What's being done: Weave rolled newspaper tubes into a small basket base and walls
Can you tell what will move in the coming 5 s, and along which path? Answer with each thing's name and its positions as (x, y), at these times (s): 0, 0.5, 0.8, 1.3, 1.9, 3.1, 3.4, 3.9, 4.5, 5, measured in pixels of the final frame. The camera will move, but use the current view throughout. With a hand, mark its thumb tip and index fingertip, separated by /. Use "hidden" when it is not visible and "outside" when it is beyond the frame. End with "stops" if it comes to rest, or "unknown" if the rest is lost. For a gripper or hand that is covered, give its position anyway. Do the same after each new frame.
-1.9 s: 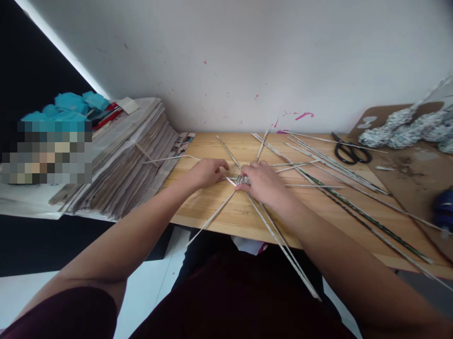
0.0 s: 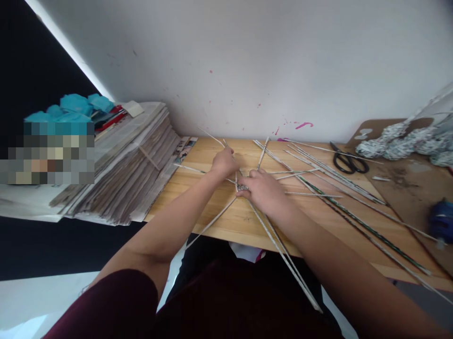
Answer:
woven newspaper basket base with spokes: (243, 186) (243, 186) (244, 186) (245, 185) (253, 184) (254, 186) stops
left hand: (235, 166)/(233, 154) (238, 162)/(238, 152) (249, 167)/(256, 161) (243, 166)/(250, 159) (250, 188)/(253, 179) (253, 192)/(255, 188) (254, 192)/(256, 188) (254, 193)/(257, 188) (252, 191)/(260, 179) (251, 196)/(262, 181)
right hand: (236, 193)/(240, 186) (237, 193)/(242, 186) (238, 193)/(239, 180) (236, 191)/(244, 181) (247, 198)/(250, 175) (270, 173)/(266, 175) (270, 171)/(265, 174) (270, 175)/(264, 177) (295, 171)/(291, 172) (288, 181)/(284, 183)

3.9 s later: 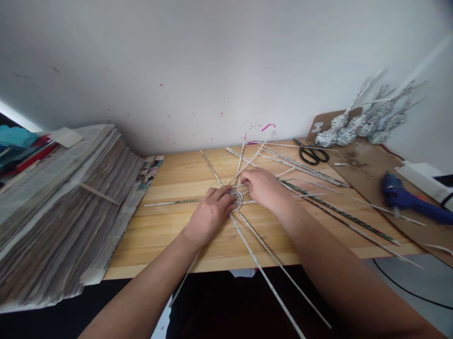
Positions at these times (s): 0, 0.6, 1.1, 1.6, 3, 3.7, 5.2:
left hand: (235, 205)/(237, 199) (233, 203)/(239, 187) (233, 208)/(241, 189) (233, 210)/(240, 190) (235, 209)/(243, 191) (236, 208)/(245, 193) (236, 208)/(248, 202)
right hand: (247, 182)/(242, 184) (270, 173)/(266, 175) (265, 184)/(263, 187) (260, 178)/(259, 177) (272, 209)/(264, 209) (256, 227)/(248, 230) (257, 260)/(245, 235)

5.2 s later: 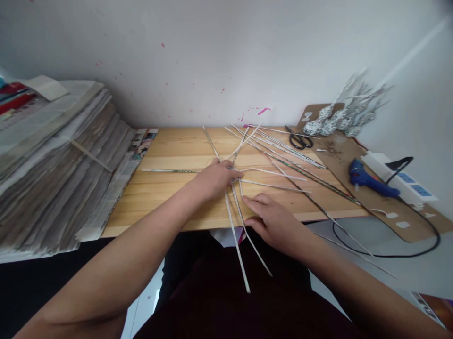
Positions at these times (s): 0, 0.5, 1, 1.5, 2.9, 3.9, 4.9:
left hand: (232, 180)/(243, 177) (233, 182)/(241, 175) (234, 182)/(240, 177) (235, 184)/(240, 176) (234, 191)/(239, 181) (227, 185)/(238, 172) (222, 189)/(229, 171)
right hand: (250, 220)/(240, 201) (258, 215)/(248, 219) (241, 219)/(233, 213) (262, 218)/(255, 223) (228, 196)/(233, 199) (242, 179)/(236, 175) (238, 184)/(233, 174)

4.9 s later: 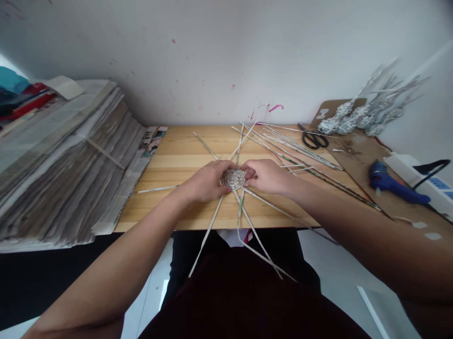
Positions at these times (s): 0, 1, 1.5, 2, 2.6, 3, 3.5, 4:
woven newspaper basket base with spokes: (235, 178) (237, 179) (238, 179) (238, 178) (240, 179) (240, 180) (243, 179) (245, 178)
left hand: (230, 189)/(237, 171) (229, 187)/(240, 175) (231, 187)/(240, 177) (233, 187)/(237, 177) (231, 187)/(245, 173) (233, 187)/(247, 173) (240, 187)/(245, 173) (244, 187)/(248, 173)
right hand: (246, 184)/(241, 174) (244, 167)/(241, 168) (242, 167)/(239, 169) (244, 168)/(241, 171) (246, 169)/(242, 171) (250, 171)/(244, 173) (255, 180)/(256, 182) (259, 180)/(258, 182)

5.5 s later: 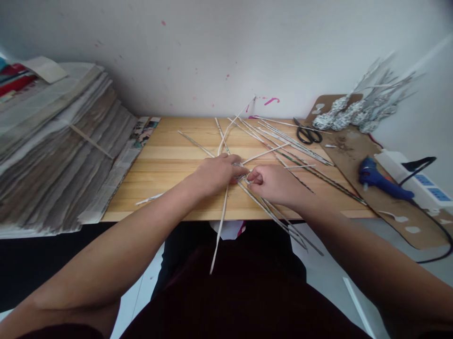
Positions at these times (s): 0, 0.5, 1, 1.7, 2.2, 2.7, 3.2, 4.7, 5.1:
left hand: (237, 179)/(248, 174) (235, 179)/(249, 174) (235, 178)/(248, 174) (235, 178)/(246, 174) (235, 180)/(246, 175) (236, 180)/(246, 175) (238, 182)/(246, 175) (235, 181)/(242, 149) (220, 182)/(231, 173)
right hand: (252, 185)/(249, 183) (257, 176)/(252, 176) (252, 180)/(252, 179) (266, 219)/(269, 220) (277, 216)/(272, 217) (230, 219)/(230, 224) (222, 211)/(222, 215) (242, 178)/(238, 175) (239, 178)/(228, 168)

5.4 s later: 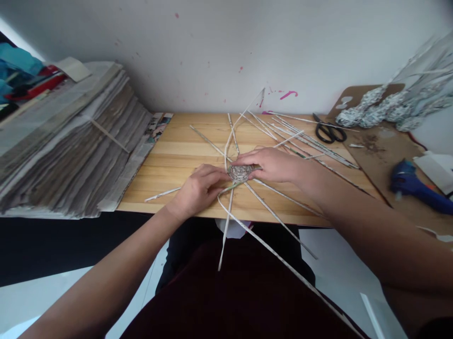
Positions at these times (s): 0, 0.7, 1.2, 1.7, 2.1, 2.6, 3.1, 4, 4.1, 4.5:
left hand: (227, 188)/(231, 180) (219, 176)/(217, 176) (229, 182)/(227, 183) (226, 179)/(225, 182) (224, 180)/(225, 183) (226, 182)/(226, 185) (179, 236)/(190, 227) (186, 272)/(199, 245) (185, 284)/(201, 252) (187, 261)/(200, 262)
right hand: (249, 176)/(232, 169) (244, 178)/(230, 168) (243, 178)/(231, 171) (238, 174)/(234, 170) (236, 178)/(233, 168) stops

